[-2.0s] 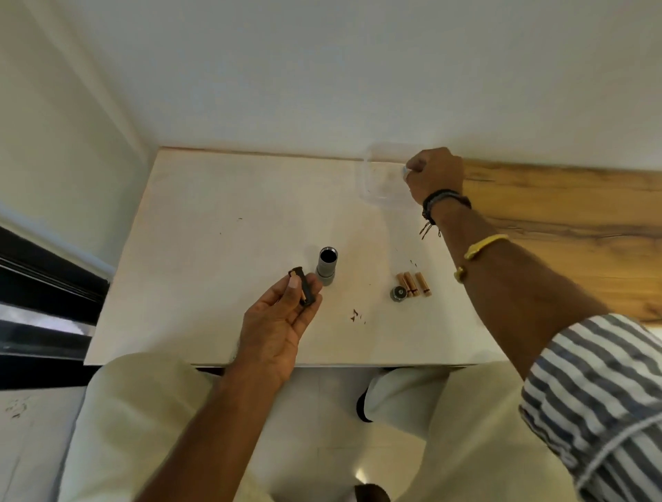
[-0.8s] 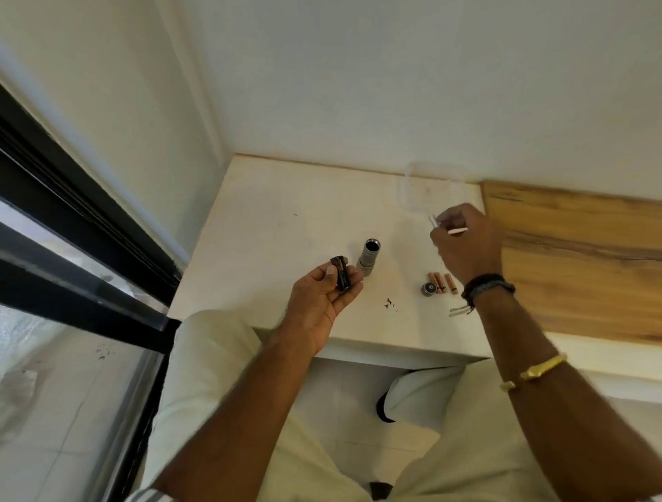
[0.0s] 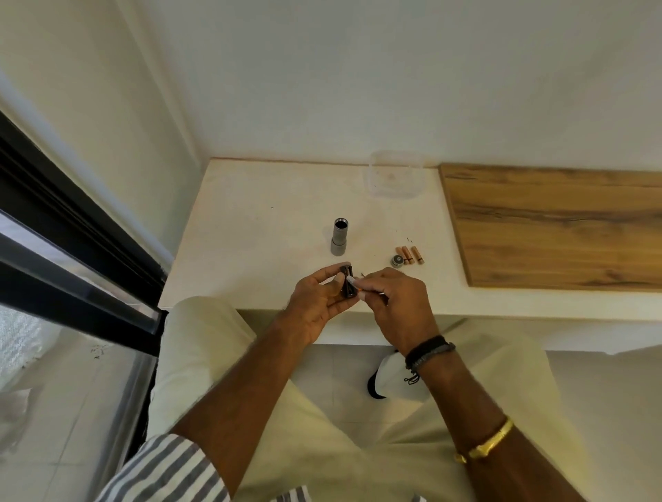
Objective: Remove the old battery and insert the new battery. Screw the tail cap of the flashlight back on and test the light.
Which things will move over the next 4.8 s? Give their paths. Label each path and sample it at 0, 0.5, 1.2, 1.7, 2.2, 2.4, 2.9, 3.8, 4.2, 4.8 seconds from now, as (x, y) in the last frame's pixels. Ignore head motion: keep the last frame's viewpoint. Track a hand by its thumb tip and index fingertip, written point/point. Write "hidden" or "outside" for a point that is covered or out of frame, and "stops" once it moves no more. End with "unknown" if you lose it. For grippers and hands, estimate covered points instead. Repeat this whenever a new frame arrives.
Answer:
silver flashlight body: (339, 237) (339, 237) (339, 237) (339, 237) (339, 237) (340, 236) (332, 269) (344, 278) stops
black battery holder: (348, 282) (354, 289) (349, 276) (366, 268) (379, 256) (378, 256) (380, 255) (368, 270) hidden hidden
left hand: (343, 278)/(349, 269) (351, 285)/(357, 278) (342, 272)/(343, 267) (352, 270)/(361, 275) (345, 232)/(325, 217) (348, 232)/(339, 220) (341, 255)/(336, 253) (363, 282)/(355, 270) stops
right hand: (363, 291)/(353, 279) (363, 296)/(360, 288) (356, 292)/(359, 275) (378, 268)/(380, 258) (389, 259)/(394, 253) (388, 258)/(393, 252) (390, 259)/(396, 254) (380, 271)/(383, 265) (399, 260)/(399, 253) (392, 265)/(398, 252)

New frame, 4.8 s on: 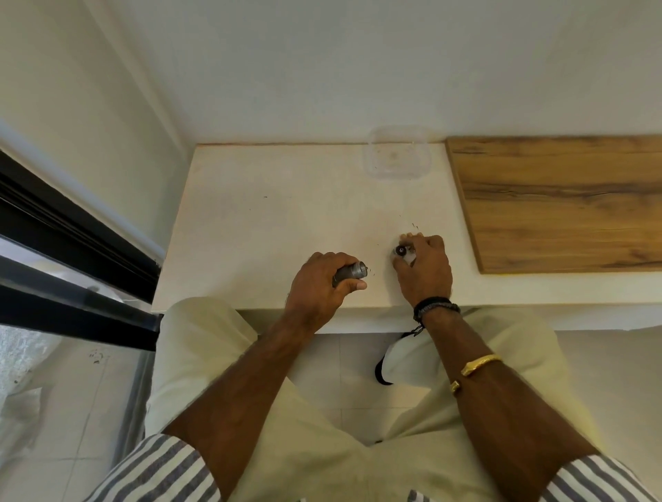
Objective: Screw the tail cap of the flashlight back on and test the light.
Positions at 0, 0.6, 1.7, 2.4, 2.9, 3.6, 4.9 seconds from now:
silver flashlight body: (346, 273) (347, 274) (352, 283) (353, 283) (352, 281) (351, 280) (355, 286)
round flashlight tail cap: (403, 252) (379, 269) (371, 282) (373, 282) (373, 278) (371, 277) (374, 285)
left hand: (365, 279)/(357, 265) (365, 281)/(356, 264) (370, 289)/(364, 271) (370, 289)/(364, 270) (369, 288)/(361, 270) (367, 287)/(359, 268) (373, 292)/(367, 273)
right hand: (395, 255)/(402, 240) (377, 276)/(388, 251) (370, 274)/(377, 275) (374, 271)/(381, 280) (372, 281)/(373, 266) (373, 279)/(373, 269) (374, 272)/(382, 287)

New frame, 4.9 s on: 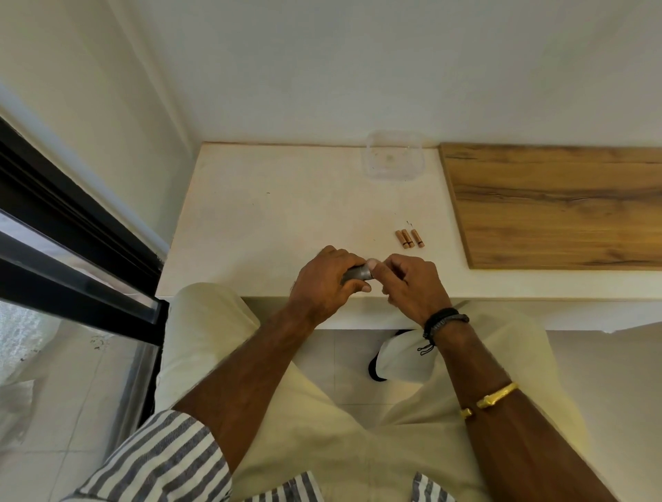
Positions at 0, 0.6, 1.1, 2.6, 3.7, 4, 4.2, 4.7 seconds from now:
silver flashlight body: (353, 274) (353, 275) (350, 274) (352, 272) (399, 261) stops
round flashlight tail cap: (371, 271) (371, 272) (369, 270) (370, 265) (434, 256) stops
left hand: (370, 280)/(364, 263) (370, 281)/(365, 264) (369, 282)/(363, 264) (371, 277)/(366, 266) (275, 221)/(328, 233) (276, 220)/(329, 233) (278, 221)/(330, 233) (282, 220)/(333, 233)
right hand: (371, 260)/(378, 276) (371, 260)/(378, 278) (367, 266)/(371, 270) (369, 264)/(372, 261) (430, 253)/(425, 245) stops

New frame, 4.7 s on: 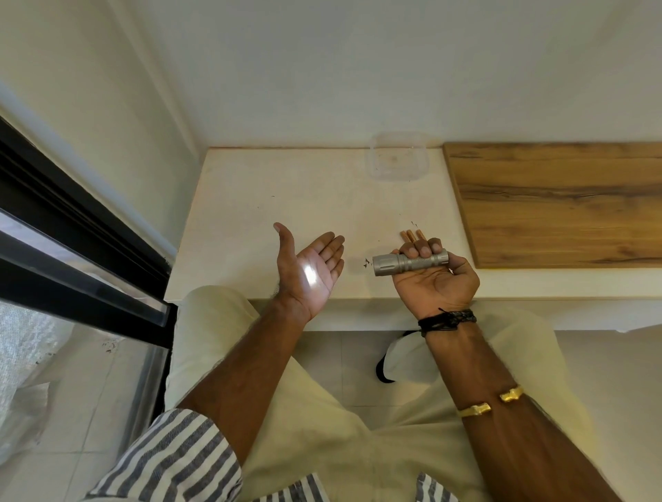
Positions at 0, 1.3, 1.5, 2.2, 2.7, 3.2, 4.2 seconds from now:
silver flashlight body: (407, 263) (420, 226) (419, 225) (424, 244) (419, 259) (406, 260) (333, 166)
round flashlight tail cap: (444, 258) (439, 235) (453, 234) (462, 242) (456, 253) (440, 251) (340, 149)
left hand: (287, 223)/(337, 235) (273, 228)/(314, 232) (273, 227)/(316, 232) (280, 224)/(329, 236) (287, 224)/(337, 238) (316, 224)/(338, 239) (332, 183)/(328, 171)
right hand: (439, 253)/(433, 248) (408, 228)/(421, 220) (420, 224)/(433, 214) (446, 228)/(443, 227) (454, 249)/(442, 239) (441, 246)/(426, 239) (329, 171)/(336, 159)

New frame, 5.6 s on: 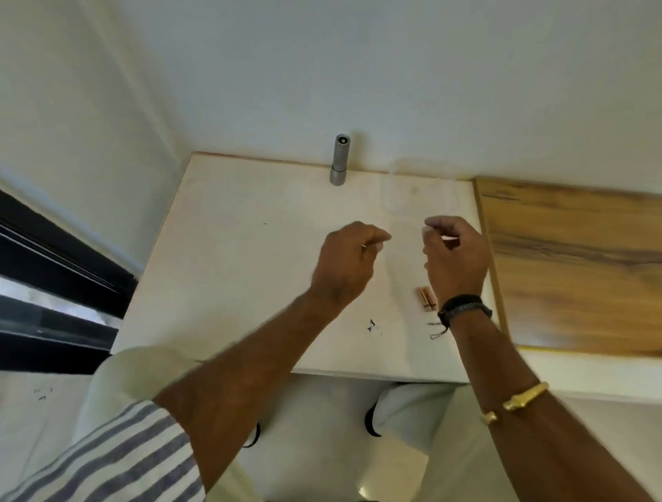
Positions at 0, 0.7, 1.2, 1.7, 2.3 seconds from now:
pair of copper-colored batteries: (426, 298) (426, 303) (423, 258) (420, 193) (414, 203)
copper-colored battery: hidden (441, 298) (440, 250) (431, 190) (436, 199)
left hand: (379, 241)/(386, 234) (415, 299)/(429, 295) (416, 255)/(417, 256) (419, 189)/(419, 184) (407, 189)/(403, 191)
right hand: (430, 231)/(426, 224) (439, 297)/(441, 296) (442, 253)/(441, 249) (437, 185)/(429, 184) (452, 198)/(442, 190)

